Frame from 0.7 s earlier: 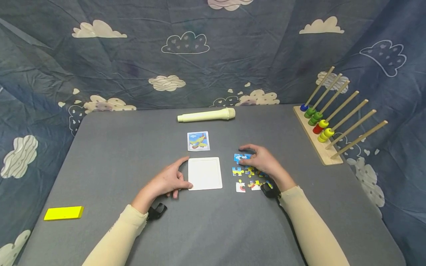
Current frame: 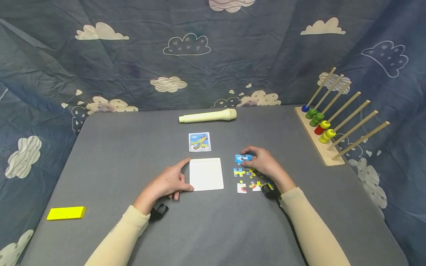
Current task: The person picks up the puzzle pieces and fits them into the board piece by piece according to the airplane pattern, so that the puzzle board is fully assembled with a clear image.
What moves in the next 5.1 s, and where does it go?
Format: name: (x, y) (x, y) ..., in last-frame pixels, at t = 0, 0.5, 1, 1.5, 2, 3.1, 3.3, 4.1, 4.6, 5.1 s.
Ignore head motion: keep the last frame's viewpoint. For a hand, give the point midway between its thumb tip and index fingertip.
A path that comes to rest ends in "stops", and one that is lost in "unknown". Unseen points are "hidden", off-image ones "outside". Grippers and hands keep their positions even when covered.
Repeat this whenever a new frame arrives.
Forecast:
blue puzzle piece with white cloud: (239, 159) (239, 159) (239, 159) (236, 158) (206, 165) (196, 166) stops
right hand: (246, 158) (247, 159) (247, 159) (243, 157) (215, 163) (204, 165) (211, 159) (260, 155) (258, 157) (257, 158)

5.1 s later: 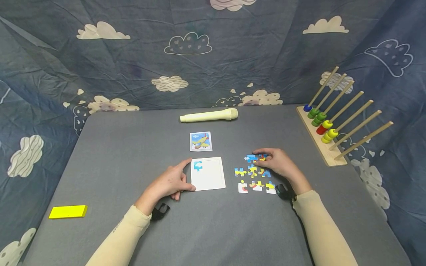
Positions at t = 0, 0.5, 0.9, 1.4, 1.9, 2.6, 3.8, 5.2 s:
blue sky puzzle piece: (251, 158) (250, 158) (250, 159) (251, 159) (240, 156) (208, 164) stops
right hand: (259, 158) (259, 158) (259, 158) (260, 159) (248, 156) (215, 163) (211, 167) (209, 165)

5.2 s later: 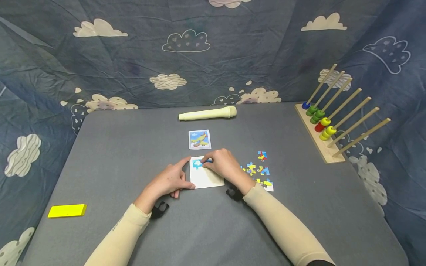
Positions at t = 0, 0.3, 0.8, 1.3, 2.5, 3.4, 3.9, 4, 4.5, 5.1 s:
blue puzzle piece with red airplane tail: (262, 156) (262, 156) (262, 156) (262, 156) (262, 155) (261, 154) (234, 153) (228, 153) (218, 161) (215, 161)
right hand: (208, 163) (208, 162) (254, 143) (270, 152) (269, 154) (267, 154) (241, 153) (235, 153) (225, 160) (220, 160)

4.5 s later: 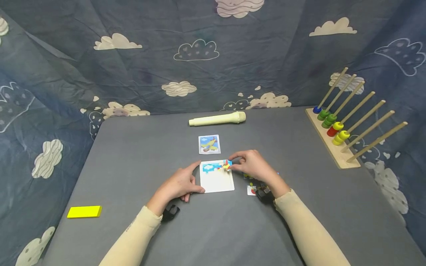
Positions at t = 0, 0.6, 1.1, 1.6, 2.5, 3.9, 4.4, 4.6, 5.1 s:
blue puzzle piece with yellow stripe: (248, 176) (248, 176) (248, 176) (248, 176) (248, 176) (247, 173) (247, 174) (247, 174) (236, 174)
right hand: (234, 164) (229, 164) (228, 166) (227, 167) (255, 168) (253, 172) (254, 173) (254, 174) (242, 173)

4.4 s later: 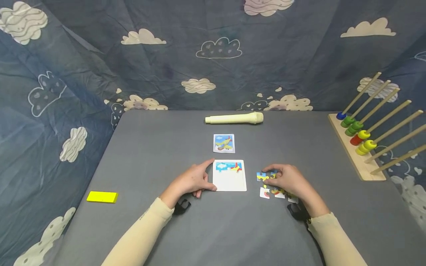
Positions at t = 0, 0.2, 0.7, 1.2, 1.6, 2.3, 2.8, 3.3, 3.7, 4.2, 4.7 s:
blue puzzle piece with yellow stripe: (262, 177) (262, 176) (251, 176) (221, 174) stops
right hand: (268, 176) (269, 177) (257, 176) (229, 174) (227, 175) (226, 175) (248, 162) (282, 172) (284, 176) stops

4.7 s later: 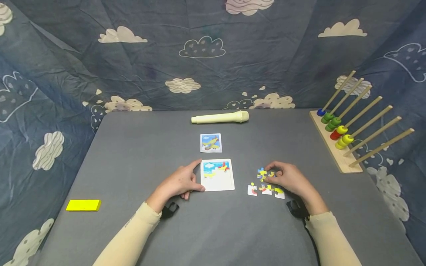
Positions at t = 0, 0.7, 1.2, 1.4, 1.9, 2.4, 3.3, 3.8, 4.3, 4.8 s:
yellow and blue cross-shaped puzzle piece: (262, 174) (260, 173) (241, 166) (229, 167) (218, 174) stops
right hand: (271, 174) (267, 172) (250, 167) (239, 167) (225, 173) (224, 172) (224, 169) (277, 160) (283, 171) (283, 175)

